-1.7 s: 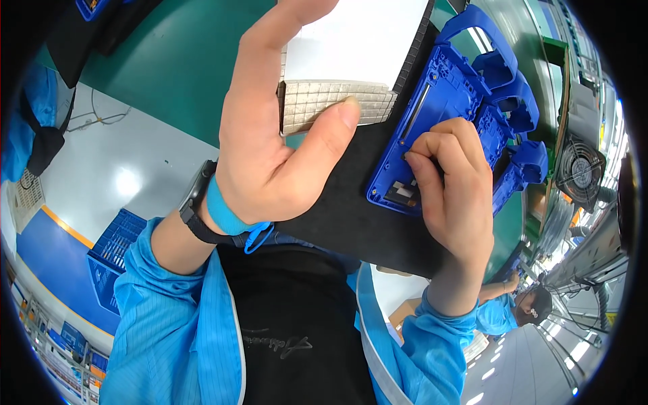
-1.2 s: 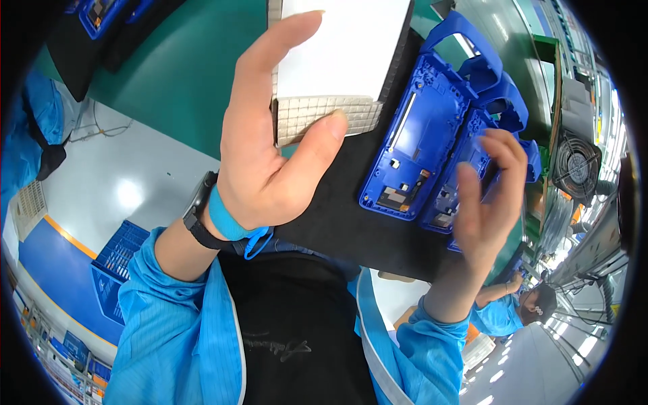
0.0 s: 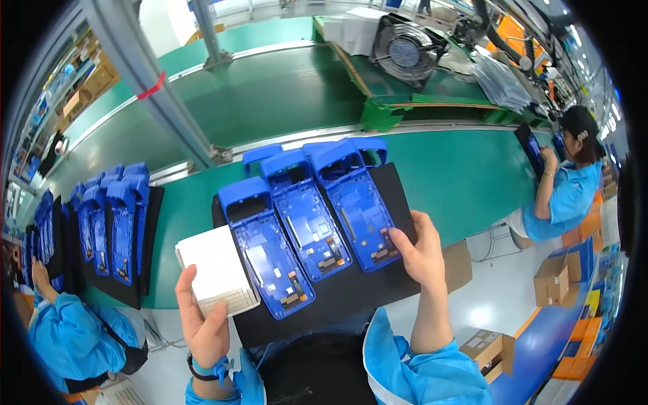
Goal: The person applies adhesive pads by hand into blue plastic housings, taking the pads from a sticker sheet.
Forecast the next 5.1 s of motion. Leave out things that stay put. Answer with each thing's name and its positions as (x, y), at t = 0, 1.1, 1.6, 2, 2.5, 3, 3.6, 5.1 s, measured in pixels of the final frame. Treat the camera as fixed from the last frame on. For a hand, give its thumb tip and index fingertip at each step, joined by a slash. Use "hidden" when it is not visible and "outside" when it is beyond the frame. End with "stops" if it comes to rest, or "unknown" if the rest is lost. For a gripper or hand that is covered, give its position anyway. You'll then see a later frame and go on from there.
white sticker sheet with grey pads: (217, 271) (379, 237) (314, 231) (307, 231) (245, 225) (250, 226) (252, 227) (265, 226)
black mat with three blue housings: (314, 241) (456, 176) stops
left hand: (223, 308)/(190, 262) (373, 273)/(369, 224) (317, 273)/(300, 228) (311, 279)/(296, 234) (260, 257)/(226, 220) (264, 258)/(233, 221) (265, 258)/(231, 221) (276, 266)/(244, 225)
right hand: (393, 231)/(407, 210) (510, 234)/(522, 223) (352, 255)/(349, 247) (328, 264)/(325, 255) (389, 214)/(387, 213) (386, 215)/(385, 214) (385, 217)/(383, 214) (356, 234)/(352, 225)

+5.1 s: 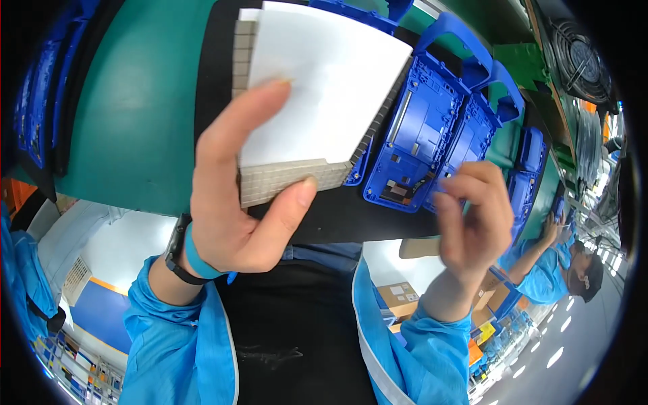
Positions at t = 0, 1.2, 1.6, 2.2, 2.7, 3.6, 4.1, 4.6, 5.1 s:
white sticker sheet with grey pads: (312, 101) (276, 87) (283, 86) (287, 89) (285, 95) (311, 94) (307, 100) (165, 90) (172, 94)
left hand: (292, 186)/(265, 82) (281, 175)/(239, 56) (283, 170)/(242, 51) (286, 173)/(248, 51) (283, 173)/(247, 52) (291, 184)/(275, 64) (292, 185)/(277, 68) (212, 150)/(109, 75) (221, 162)/(119, 77)
right hand: (432, 189)/(444, 182) (441, 151)/(441, 149) (416, 157)/(417, 152) (412, 157)/(414, 152) (421, 180)/(425, 173) (355, 172)/(356, 161) (336, 170)/(330, 165) (342, 132)/(341, 130) (338, 117)/(339, 110)

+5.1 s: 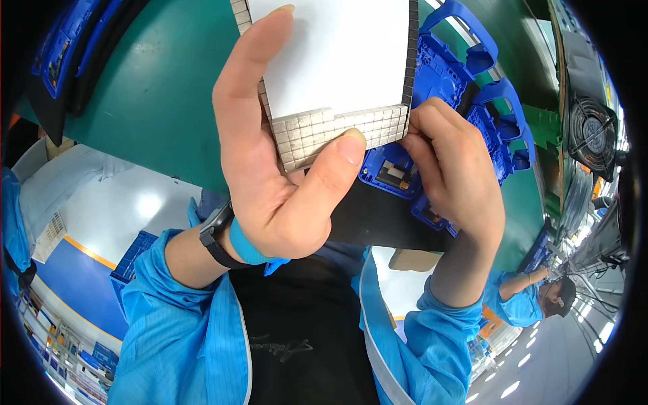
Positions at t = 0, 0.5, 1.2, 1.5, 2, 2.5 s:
white sticker sheet with grey pads: (334, 69) (331, 73) (334, 78) (334, 77) (331, 97) (394, 278)
black mat with three blue housings: (425, 157) (425, 157) (425, 157) (425, 157) (425, 157) (439, 179)
left hand: (340, 152)/(281, 14) (334, 156)/(270, 15) (338, 160)/(283, 20) (341, 158)/(291, 19) (317, 197)/(291, 37) (349, 313)/(396, 275)
right hand: (410, 138)/(414, 133) (407, 139)/(412, 134) (423, 166)/(424, 160) (416, 165)/(419, 161) (336, 306)/(341, 290) (362, 249)/(343, 226)

